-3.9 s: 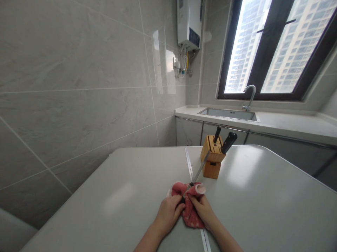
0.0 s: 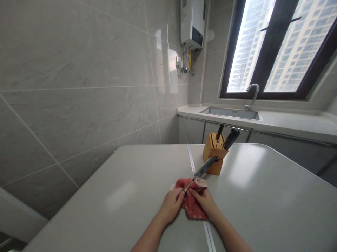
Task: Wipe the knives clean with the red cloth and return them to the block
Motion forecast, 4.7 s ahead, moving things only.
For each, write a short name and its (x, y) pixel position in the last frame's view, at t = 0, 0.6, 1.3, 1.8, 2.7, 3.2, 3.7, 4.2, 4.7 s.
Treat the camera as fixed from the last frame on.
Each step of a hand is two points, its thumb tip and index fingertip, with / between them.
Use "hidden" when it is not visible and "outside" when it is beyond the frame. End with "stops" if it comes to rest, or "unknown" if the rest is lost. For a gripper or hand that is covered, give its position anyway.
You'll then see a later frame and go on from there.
right hand: (191, 188)/(191, 181) (196, 183)/(192, 181) (191, 189)/(192, 181) (195, 183)/(191, 182) (191, 188)/(191, 181) (192, 186)/(191, 182) (191, 187)/(191, 182) (195, 183)/(191, 183) (192, 185)/(190, 182)

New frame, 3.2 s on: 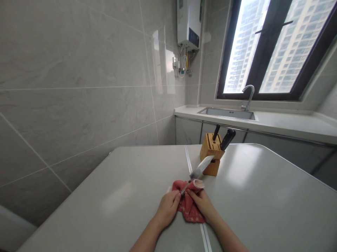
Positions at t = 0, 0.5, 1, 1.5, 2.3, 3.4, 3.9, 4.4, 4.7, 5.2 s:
left hand: (180, 193)/(181, 204) (184, 196)/(182, 204) stops

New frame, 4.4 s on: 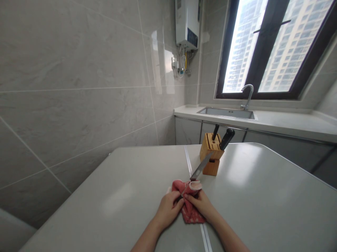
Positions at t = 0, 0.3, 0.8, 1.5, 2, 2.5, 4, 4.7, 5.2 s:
black-handled kitchen knife: (195, 175) (196, 174) (197, 174) (197, 174) (195, 174) (193, 175) (173, 178) (166, 178) (162, 178)
left hand: (185, 198)/(185, 202) (184, 196)/(185, 203) (183, 196)/(183, 203) (184, 197)/(182, 205) (186, 199)/(185, 204) (181, 194)/(179, 196) (181, 194)/(181, 192) (176, 188)/(179, 187) (174, 187)/(177, 188)
right hand: (186, 194)/(186, 185) (186, 193)/(186, 185) (187, 191)/(186, 184) (189, 187)/(188, 183) (186, 193)/(185, 187) (186, 193)/(185, 194) (184, 203)/(181, 197) (182, 202)/(183, 199) (183, 198)/(183, 198)

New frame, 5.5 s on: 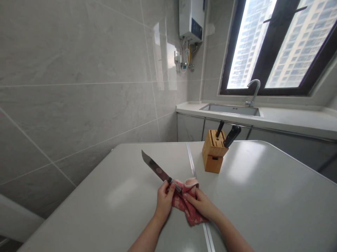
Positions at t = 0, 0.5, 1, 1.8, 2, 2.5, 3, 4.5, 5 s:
black-handled kitchen knife: (163, 175) (164, 175) (169, 177) (163, 175) (162, 176) (161, 175) (169, 175) (166, 175) (166, 175)

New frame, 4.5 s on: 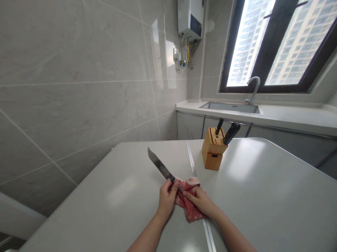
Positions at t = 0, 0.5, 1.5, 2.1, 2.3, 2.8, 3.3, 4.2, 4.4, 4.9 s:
left hand: (178, 182)/(181, 183) (177, 182)/(181, 183) (177, 182)/(180, 190) (177, 182)/(181, 180) (177, 182)/(181, 179) (176, 181)/(180, 184) (171, 179)/(175, 180) (171, 179)/(176, 179) (176, 181)/(178, 189) (177, 182)/(180, 189)
right hand: (184, 191)/(185, 196) (184, 191)/(185, 195) (184, 191)/(185, 194) (185, 192)/(184, 189) (185, 193)/(184, 189) (185, 193)/(183, 187) (185, 190)/(186, 190) (185, 191)/(184, 187) stops

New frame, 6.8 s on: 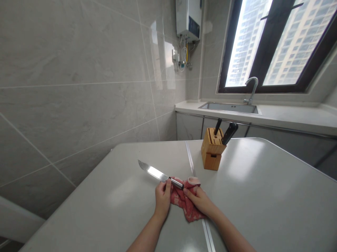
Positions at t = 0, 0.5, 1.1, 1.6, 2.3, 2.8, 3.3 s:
left hand: (170, 180)/(174, 180) (171, 180)/(175, 184) (172, 181)/(175, 186) (171, 180)/(174, 188) (170, 180)/(174, 183) (170, 180)/(173, 187) (170, 180)/(174, 183)

